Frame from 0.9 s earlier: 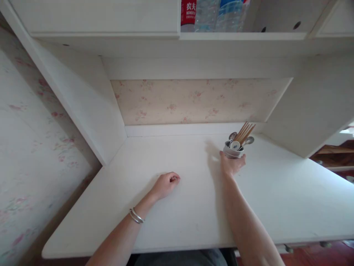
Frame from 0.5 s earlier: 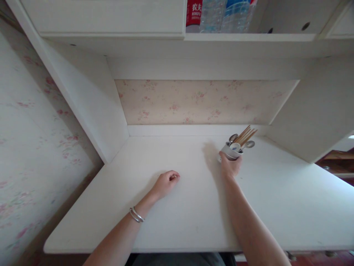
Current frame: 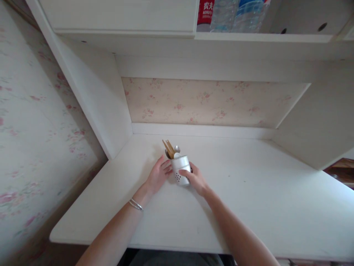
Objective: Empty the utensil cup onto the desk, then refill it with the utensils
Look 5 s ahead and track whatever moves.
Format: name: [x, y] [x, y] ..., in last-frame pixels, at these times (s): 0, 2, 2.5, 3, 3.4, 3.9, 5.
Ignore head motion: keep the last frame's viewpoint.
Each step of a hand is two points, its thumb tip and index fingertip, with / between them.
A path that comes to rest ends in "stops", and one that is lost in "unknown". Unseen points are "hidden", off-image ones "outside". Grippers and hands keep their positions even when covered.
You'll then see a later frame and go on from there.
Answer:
perforated metal utensil cup: [181, 170] [175, 190] [173, 186] [175, 148] [164, 137] stops
bunch of chopsticks and spoons: [171, 151] [141, 144] [142, 148] [143, 151] [142, 148] [142, 147] [141, 150]
left hand: [165, 156]/[171, 158] [148, 142]/[145, 140] unknown
right hand: [180, 171]/[180, 165] [177, 179]/[169, 188] [176, 178]/[169, 180] [170, 151]/[176, 145] [160, 142]/[167, 135] [168, 147]/[178, 140] [183, 170]/[187, 179]

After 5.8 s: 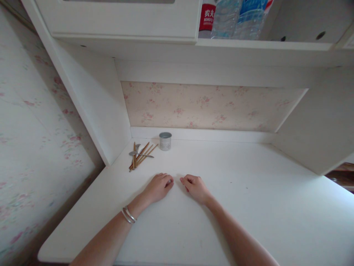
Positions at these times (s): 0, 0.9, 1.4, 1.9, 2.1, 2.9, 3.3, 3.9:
left hand: [173, 183]/[173, 184] [173, 183]/[173, 184] [173, 183]/[173, 184] [173, 183]/[173, 184] [173, 183]/[173, 184] [173, 183]/[173, 184] [159, 158]/[158, 155] [153, 151]/[151, 147]

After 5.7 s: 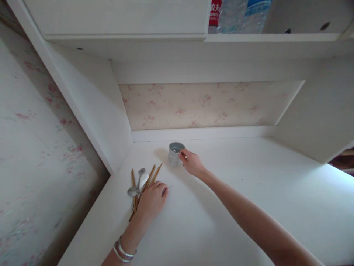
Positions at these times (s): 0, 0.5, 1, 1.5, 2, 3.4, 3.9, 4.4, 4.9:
perforated metal utensil cup: [176, 154] [197, 173] stops
wooden chopstick: hidden hidden hidden [158, 175] [166, 178] [195, 151] [196, 151] stops
wooden chopstick: hidden hidden hidden hidden hidden hidden hidden [154, 191] [144, 195]
left hand: [166, 189]/[168, 191] [167, 187]/[168, 191] [166, 186]/[167, 189] [156, 184]/[154, 186] [161, 182]/[159, 185] [198, 157]/[194, 156] [202, 166]/[194, 155] [209, 183]/[192, 160] [203, 183]/[194, 167]
right hand: [181, 155]/[179, 154] [203, 178]/[200, 177] [201, 184]/[199, 172] [203, 186]/[199, 182] [201, 188]/[197, 186] [204, 187]/[199, 186] [203, 189]/[198, 187] [196, 196]/[192, 196] [152, 182]/[155, 180]

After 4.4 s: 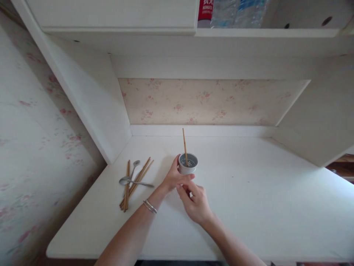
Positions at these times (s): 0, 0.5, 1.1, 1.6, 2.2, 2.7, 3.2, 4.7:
wooden chopstick: [141, 179] [135, 183] [144, 178] [157, 148] [198, 142] [191, 148] [191, 149] hidden
left hand: [195, 176]/[182, 154] [191, 176]/[184, 161] [191, 177]/[185, 162] [190, 175]/[188, 166] [192, 180]/[190, 163] [191, 180]/[189, 163] [191, 181]/[189, 163] [149, 167]/[151, 167]
right hand: [179, 186]/[176, 186] [144, 172]/[147, 171] [149, 164]/[152, 165] [159, 140]/[159, 142] [200, 133]/[197, 135] [191, 146]/[189, 148] [193, 148]/[190, 148] [186, 177]/[192, 159]

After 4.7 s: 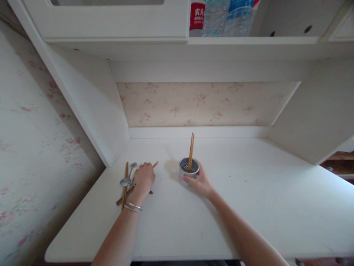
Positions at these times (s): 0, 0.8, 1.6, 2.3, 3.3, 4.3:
wooden chopstick: [138, 183] [152, 182] [162, 170] [172, 137] [187, 152] [189, 151]
left hand: [148, 169]/[149, 169] [169, 172]/[171, 172] [166, 166]/[167, 167] [172, 130]/[172, 135] [189, 151]/[188, 152] [190, 167]/[185, 156]

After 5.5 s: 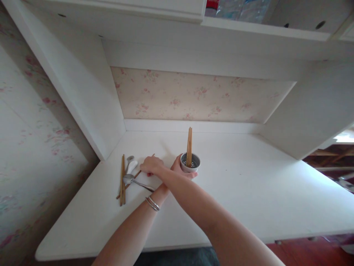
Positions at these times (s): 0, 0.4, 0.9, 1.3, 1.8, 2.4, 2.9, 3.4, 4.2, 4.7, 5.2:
wooden chopstick: [137, 175] [143, 170] [161, 128] [203, 133] [196, 146] [194, 145] [193, 147] [193, 147] hidden hidden hidden
left hand: [196, 173]/[187, 155] [196, 173]/[187, 157] [197, 173]/[191, 159] [198, 174]/[190, 156] [198, 174]/[189, 156] [198, 174]/[190, 156] [198, 174]/[189, 156] [198, 175]/[190, 156] [140, 162]/[138, 163] [128, 168]/[120, 175] unknown
right hand: [143, 170]/[145, 172] [148, 160]/[150, 161] [160, 126]/[158, 127] [206, 127]/[201, 132] [197, 144]/[192, 148] [195, 145]/[190, 149] [194, 148]/[190, 151] [194, 152]/[189, 150] [189, 172]/[191, 158] stops

